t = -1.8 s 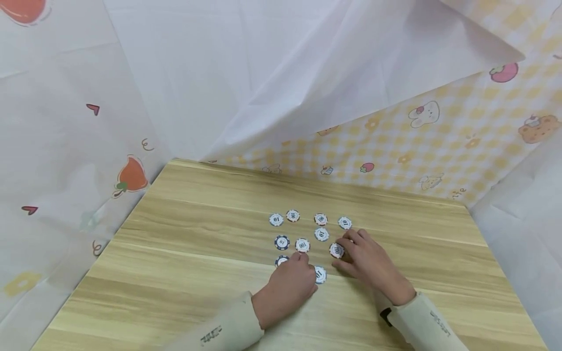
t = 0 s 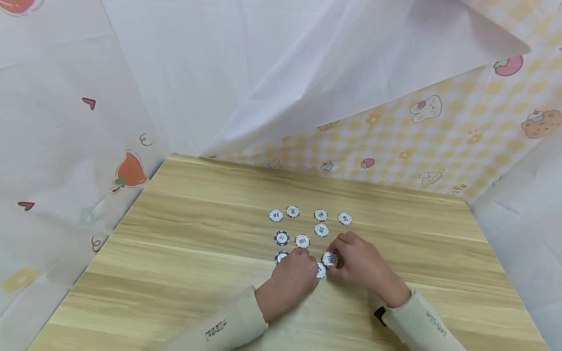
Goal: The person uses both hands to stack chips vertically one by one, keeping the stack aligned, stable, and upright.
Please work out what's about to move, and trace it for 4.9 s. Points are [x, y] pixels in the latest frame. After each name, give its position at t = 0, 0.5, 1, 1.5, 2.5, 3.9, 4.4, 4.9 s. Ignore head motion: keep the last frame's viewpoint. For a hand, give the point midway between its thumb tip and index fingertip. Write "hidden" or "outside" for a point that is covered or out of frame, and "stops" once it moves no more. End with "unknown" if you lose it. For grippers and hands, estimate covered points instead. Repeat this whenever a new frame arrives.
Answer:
white 100 poker chip: [330, 258] [324, 265] [321, 269] stops
right hand: [329, 263] [323, 269] [319, 272] [317, 272] [332, 262] [354, 246] [353, 247] [352, 250]

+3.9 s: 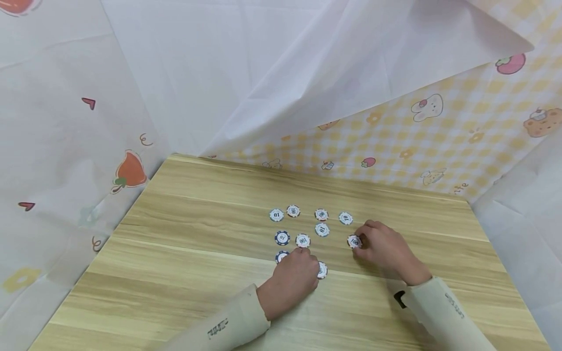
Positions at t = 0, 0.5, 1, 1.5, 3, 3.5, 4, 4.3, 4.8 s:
white 100 poker chip: [354, 242] [354, 242] [353, 244] [347, 247] [333, 259] [328, 263] [324, 266] stops
right hand: [354, 245] [354, 247] [353, 250] [348, 251] [333, 263] [329, 266] [325, 268] stops

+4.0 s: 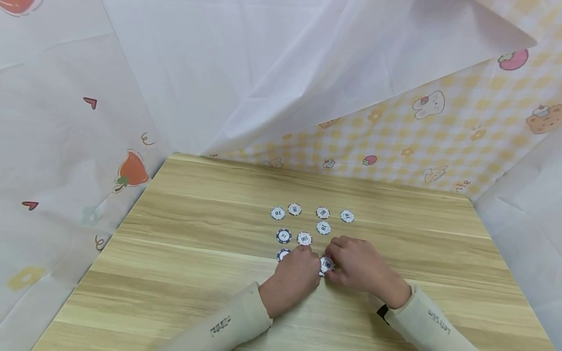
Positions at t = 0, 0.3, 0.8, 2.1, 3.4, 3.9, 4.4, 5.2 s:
left hand: [309, 273] [309, 272] [310, 272] [309, 272] [299, 272] [282, 260] [278, 260] [276, 263]

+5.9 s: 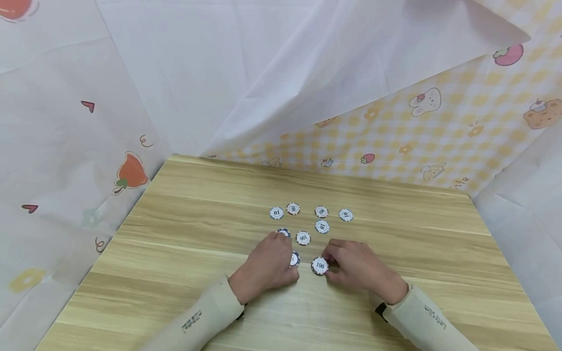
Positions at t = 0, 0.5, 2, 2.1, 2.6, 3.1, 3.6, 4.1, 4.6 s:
blue-rimmed 10 poker chip: [293, 258] [302, 261] [320, 266] stops
left hand: [284, 263] [294, 265] [312, 268] [313, 268] [314, 268] [309, 266] [294, 255] [281, 242] [278, 240]

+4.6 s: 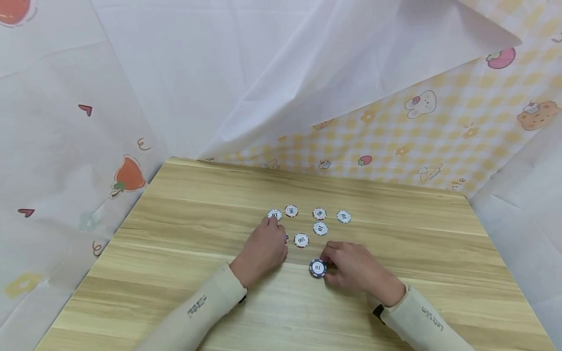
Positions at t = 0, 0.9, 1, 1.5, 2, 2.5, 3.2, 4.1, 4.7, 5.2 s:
blue-rimmed 10 poker chip: [285, 238] [285, 245] [285, 246] [286, 248] [288, 249] [292, 252] [298, 254] [305, 258] [307, 259] [311, 262]
left hand: [276, 242] [273, 248] [273, 248] [273, 251] [277, 252] [283, 255] [288, 256] [297, 261] [301, 262] [304, 265]

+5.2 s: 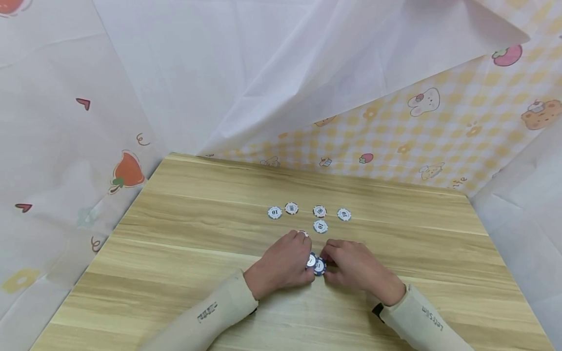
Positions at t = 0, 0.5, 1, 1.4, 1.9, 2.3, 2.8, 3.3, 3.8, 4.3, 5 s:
left hand: [304, 263] [307, 265] [311, 266] [311, 268] [313, 267] [312, 267] [310, 263] [305, 251] [300, 240] [296, 240] [294, 240]

